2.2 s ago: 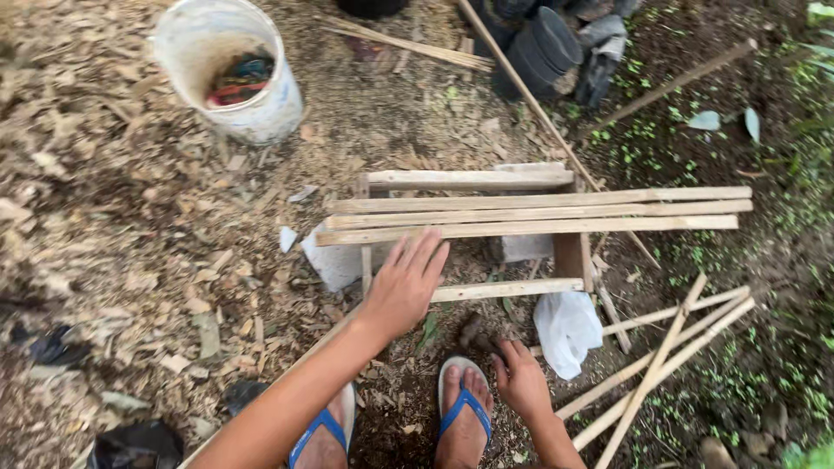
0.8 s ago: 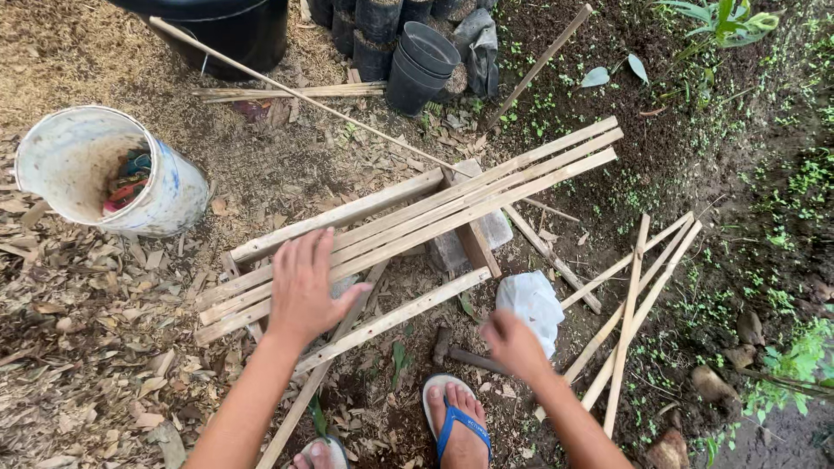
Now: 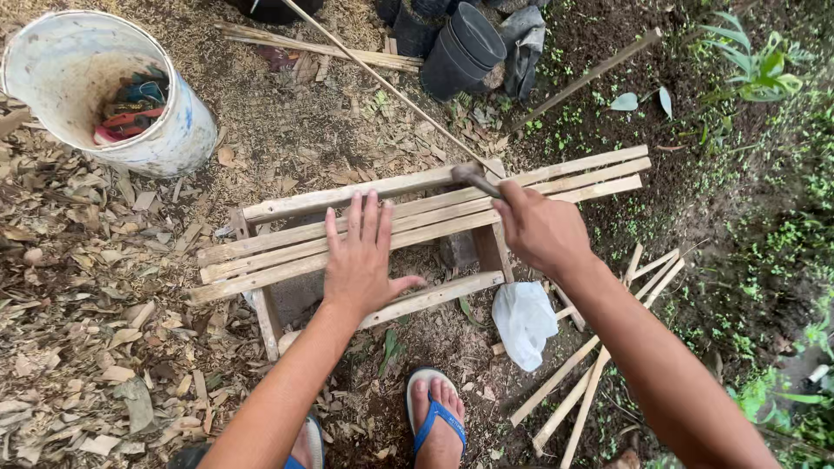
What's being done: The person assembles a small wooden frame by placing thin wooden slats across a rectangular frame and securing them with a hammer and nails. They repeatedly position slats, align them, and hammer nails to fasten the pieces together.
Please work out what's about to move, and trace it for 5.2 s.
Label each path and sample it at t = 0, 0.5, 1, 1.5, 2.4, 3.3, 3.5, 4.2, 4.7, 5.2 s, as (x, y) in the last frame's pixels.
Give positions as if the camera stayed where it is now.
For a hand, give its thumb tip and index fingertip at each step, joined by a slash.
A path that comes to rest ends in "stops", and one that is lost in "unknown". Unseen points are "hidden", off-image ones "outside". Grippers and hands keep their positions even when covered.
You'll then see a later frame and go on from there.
hammer: (485, 185) (452, 221) (485, 190) (453, 230) (484, 200) (528, 181) (557, 185) (529, 156) (520, 173) (517, 178)
left hand: (425, 284)/(383, 202) (421, 278)/(387, 201) (424, 279)/(391, 201) (424, 281)/(396, 200) (421, 287)/(401, 204) (408, 264)/(405, 208) (369, 249)/(396, 215) (409, 257)/(388, 205) (414, 256)/(386, 208) (473, 244)/(455, 182)
right hand: (502, 212)/(509, 207) (501, 248)/(477, 218) (498, 219)/(474, 192) (513, 225)/(481, 199) (526, 214)/(509, 194) (560, 206)/(552, 185) (572, 212)/(568, 191) (548, 178)/(548, 184) (542, 180)/(541, 181) (528, 173)/(534, 199)

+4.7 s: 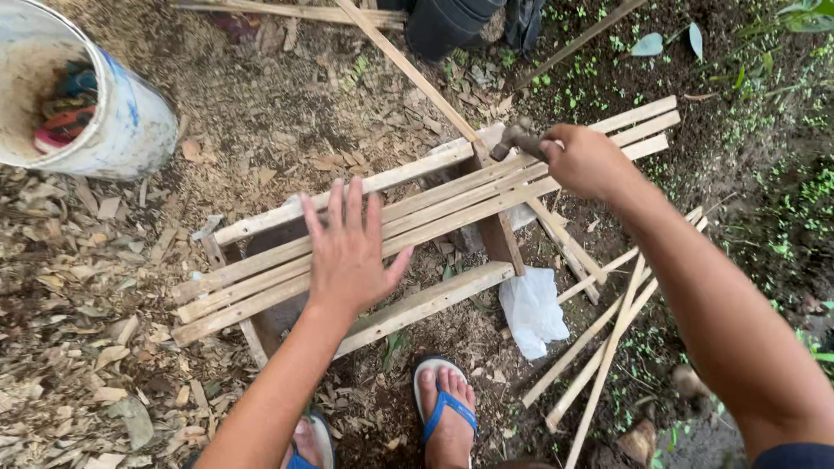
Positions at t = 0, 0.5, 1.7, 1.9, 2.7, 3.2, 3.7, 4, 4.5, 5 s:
hammer: (525, 141) (522, 148) (536, 153) (535, 153) (543, 159) (536, 163) (556, 169) (527, 173) (535, 163) (529, 171)
left hand: (409, 247)/(375, 194) (474, 228)/(451, 159) (478, 224)/(447, 158) (479, 225)/(448, 158) (456, 230)/(413, 164) stops
right hand: (551, 148)/(550, 148) (535, 141)/(542, 171) (541, 173)/(547, 191) (537, 174)/(553, 186) (569, 173)/(555, 187) (553, 175)/(540, 190) (554, 197)/(542, 205) (540, 210)/(540, 192) (554, 197)/(541, 166) (547, 189)/(527, 188)

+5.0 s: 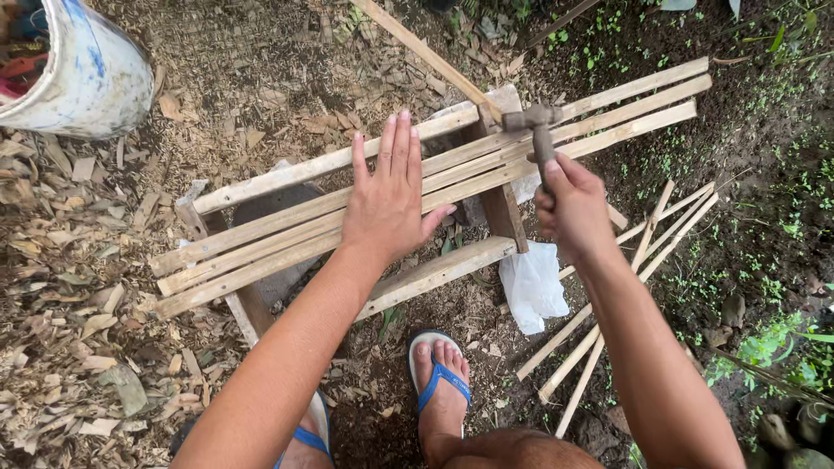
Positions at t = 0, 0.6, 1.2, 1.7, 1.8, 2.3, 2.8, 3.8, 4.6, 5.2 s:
hammer: (541, 138) (487, 162) (587, 111) (532, 137) (552, 122) (493, 165) (502, 142) (536, 194) hidden hidden
left hand: (453, 202)/(410, 129) (452, 204)/(411, 131) (452, 205)/(410, 130) (453, 201)/(410, 129) (453, 203)/(410, 128) (451, 202)/(411, 127) (454, 203)/(412, 127) (408, 182)/(410, 121) (416, 188)/(417, 122) (426, 187)/(412, 117)
right hand: (559, 159)/(537, 157) (528, 190)/(515, 156) (583, 143)/(566, 135) (563, 156)/(542, 156) (555, 157)/(542, 142) (543, 179)/(520, 153) (543, 171)/(528, 138) (529, 187)/(534, 185) (498, 109)/(502, 104) (473, 102)/(488, 98)

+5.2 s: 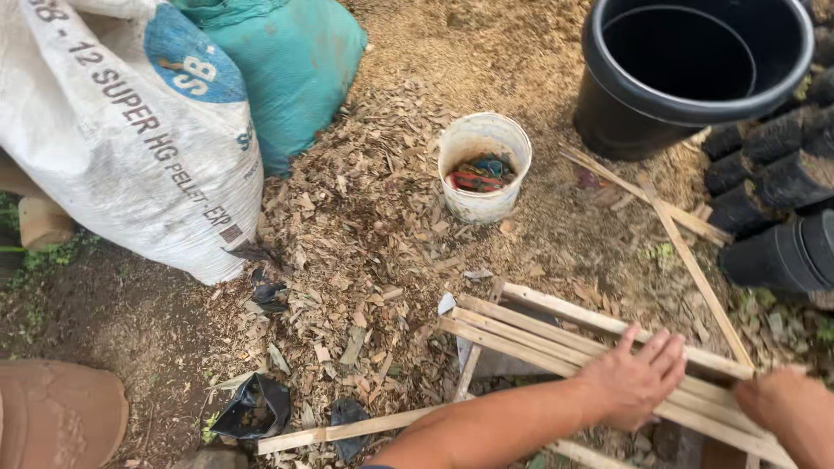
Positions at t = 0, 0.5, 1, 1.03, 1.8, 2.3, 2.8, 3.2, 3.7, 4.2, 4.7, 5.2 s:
left hand: (656, 412)/(679, 354) (657, 428)/(683, 354) (665, 442)/(678, 364) (665, 442)/(679, 364) (647, 440)/(672, 367) (663, 442)/(677, 368) (666, 444)/(677, 363) (666, 445)/(677, 364) (660, 449)/(672, 364) (661, 450)/(677, 369) (667, 439)/(684, 365) (661, 439)/(683, 365)
right hand: (732, 382)/(750, 390) (787, 408)/(768, 378) (761, 415)/(777, 414) (758, 414)/(776, 416) (778, 411)/(784, 401) (763, 414)/(775, 427) (750, 384)/(766, 423) (769, 415)/(757, 391) (744, 404)/(769, 409) (745, 409)/(762, 429) (753, 406)/(766, 429) (760, 414)/(765, 439)

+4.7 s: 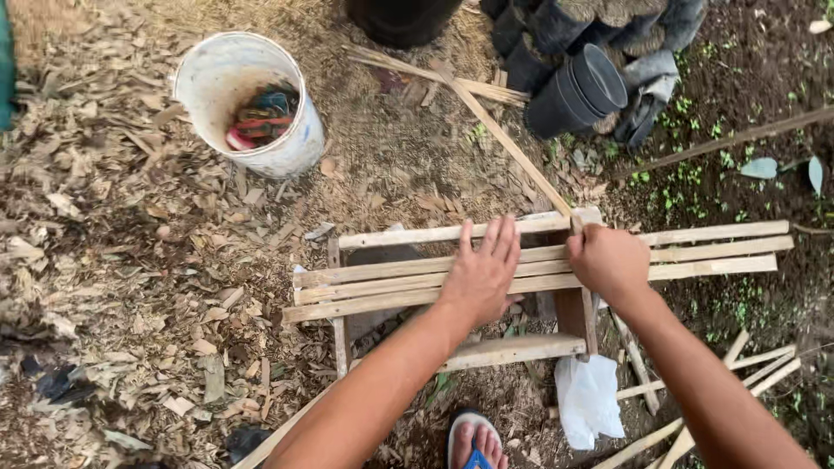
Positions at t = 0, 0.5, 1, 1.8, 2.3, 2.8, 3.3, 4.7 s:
left hand: (523, 297)/(517, 228) (519, 298)/(516, 228) (521, 303)/(514, 228) (543, 306)/(527, 222) (539, 315)/(526, 232) (538, 311)/(527, 232) (540, 312)/(527, 233) (519, 309)/(527, 235)
right hand: (572, 235)/(585, 248) (579, 237)/(587, 254) (578, 236)/(591, 255) (576, 245)/(571, 236) (570, 238)/(579, 237) (570, 236)/(579, 242) (566, 238)/(579, 240) (668, 276)/(656, 286)

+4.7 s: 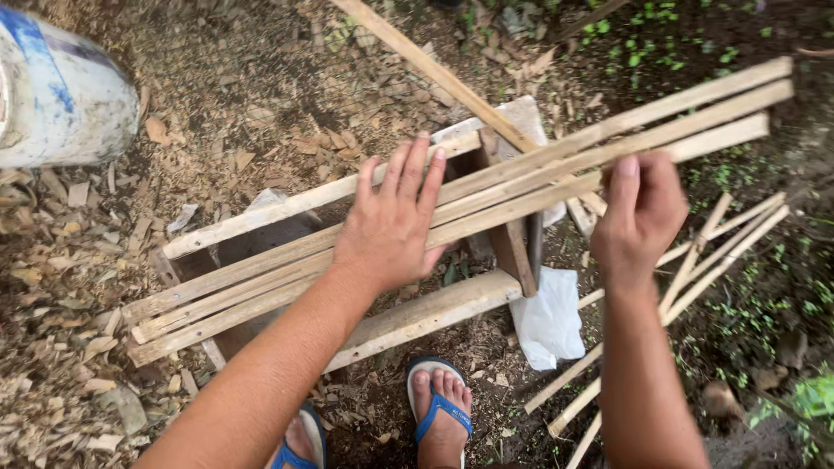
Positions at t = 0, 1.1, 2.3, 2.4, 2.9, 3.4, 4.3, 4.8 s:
pale short wooden slat: (667, 306) (644, 371) (650, 381) (646, 379) (649, 376) (640, 376) stops
short wooden slat: (667, 319) (667, 319) (667, 319) (667, 319) (667, 319) (794, 373) (655, 321) (655, 321)
narrow bamboo slat: (678, 253) (678, 253) (678, 253) (678, 253) (678, 253) (678, 253) (656, 264) (694, 319)
left hand: (446, 247)/(434, 152) (377, 331)/(355, 261) (359, 352)/(348, 311) (357, 350)/(347, 311) (350, 343)/(334, 306) (349, 336)/(337, 298) stops
right hand: (622, 167)/(608, 181) (632, 362)/(649, 370) (606, 349)/(616, 360) (616, 356)/(627, 366) (615, 369)/(626, 379) (726, 413)/(697, 409) (624, 278)/(630, 296) (701, 336)/(688, 321)

